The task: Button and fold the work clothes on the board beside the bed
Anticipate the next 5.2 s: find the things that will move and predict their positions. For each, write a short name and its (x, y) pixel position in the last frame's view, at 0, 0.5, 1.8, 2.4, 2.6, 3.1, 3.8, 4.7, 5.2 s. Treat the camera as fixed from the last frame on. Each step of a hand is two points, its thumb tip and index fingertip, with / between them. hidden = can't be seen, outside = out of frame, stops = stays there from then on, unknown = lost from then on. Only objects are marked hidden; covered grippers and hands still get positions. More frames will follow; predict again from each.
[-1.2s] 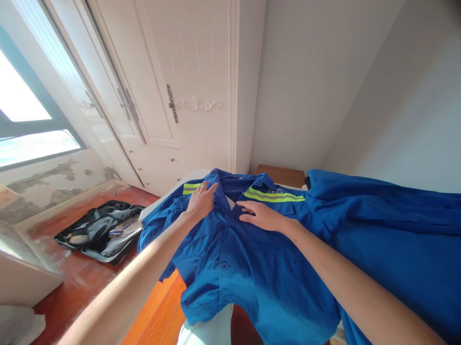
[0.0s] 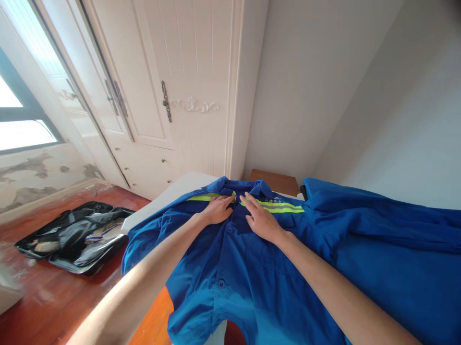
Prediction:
blue work jacket with reflective stripes: (226, 255) (231, 258) (231, 263) (231, 269) stops
left hand: (231, 208)/(237, 198) (237, 215)/(238, 201) (241, 219)/(238, 210) (241, 215)/(245, 216) (240, 214)/(244, 215) (246, 216)/(244, 210) (243, 215)/(245, 212) stops
right hand: (249, 216)/(239, 196) (251, 204)/(246, 208) (239, 210)/(238, 206) (247, 216)/(243, 213) (245, 213)/(241, 212) (245, 211)/(241, 210) stops

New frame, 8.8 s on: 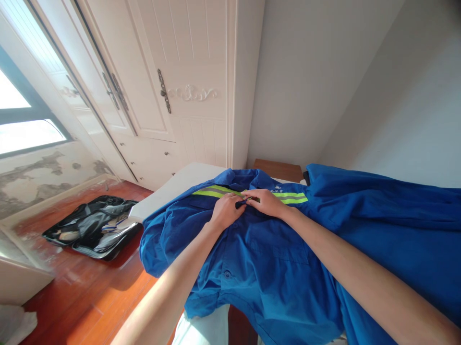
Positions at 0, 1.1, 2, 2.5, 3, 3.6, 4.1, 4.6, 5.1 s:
right hand: (248, 201)/(239, 194) (246, 200)/(238, 194) (244, 198)/(237, 193) (245, 197)/(239, 190) (244, 195)/(243, 195) (245, 199)/(246, 202) (248, 197)/(248, 201) (246, 197)/(243, 196) (253, 198)/(243, 197)

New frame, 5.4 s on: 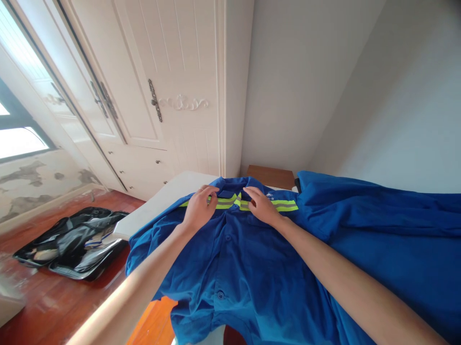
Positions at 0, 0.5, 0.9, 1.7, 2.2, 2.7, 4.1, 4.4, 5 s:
blue work jacket with reflective stripes: (224, 263) (226, 257) (227, 261) (228, 315) (243, 319) (234, 251) (237, 254) stops
left hand: (215, 192)/(221, 190) (215, 191)/(211, 192) (205, 193)/(202, 195) (154, 190)/(150, 195) (67, 82)/(86, 89) (194, 164)/(186, 167) (203, 193)/(205, 188) (208, 196)/(207, 189) (211, 197)/(207, 188)
right hand: (252, 201)/(242, 187) (258, 193)/(253, 185) (249, 189)/(250, 189) (362, 110)/(344, 124) outside/(442, 44) (264, 183)/(267, 183) (220, 177)/(223, 182) unknown

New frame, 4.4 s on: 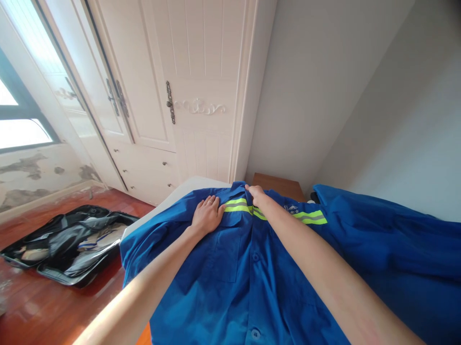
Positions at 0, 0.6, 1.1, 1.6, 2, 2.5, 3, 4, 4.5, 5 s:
blue work jacket with reflective stripes: (255, 273) (255, 274) (253, 272) (250, 272) (251, 273) (250, 273) (251, 272) (245, 279) (247, 278) (249, 280)
left hand: (224, 206)/(221, 198) (226, 207)/(221, 197) (249, 201)/(254, 186) (250, 204)/(249, 193) (252, 201)/(249, 195) (251, 207)/(259, 197) (257, 207)/(250, 193) (238, 189)/(236, 186) (225, 180)/(227, 186) (221, 189)/(217, 194)

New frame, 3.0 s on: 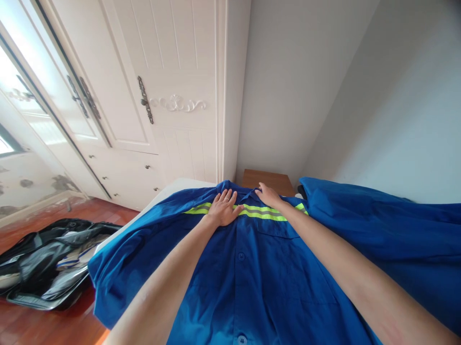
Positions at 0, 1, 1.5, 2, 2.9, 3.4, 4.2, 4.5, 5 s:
blue work jacket with reflective stripes: (241, 273) (235, 281) (237, 281) (239, 282) (242, 282) (237, 286) (231, 277) (230, 273) (231, 270)
left hand: (244, 206)/(236, 192) (224, 189)/(222, 186) (210, 181)/(212, 187) (205, 190)/(202, 196) unknown
right hand: (255, 190)/(256, 186) (252, 186)/(256, 192) (254, 186)/(252, 185) (219, 187)/(218, 189) (217, 180)/(208, 176) (278, 206)/(278, 196) (282, 204)/(275, 199) (248, 202)/(248, 185) (229, 198)/(227, 192)

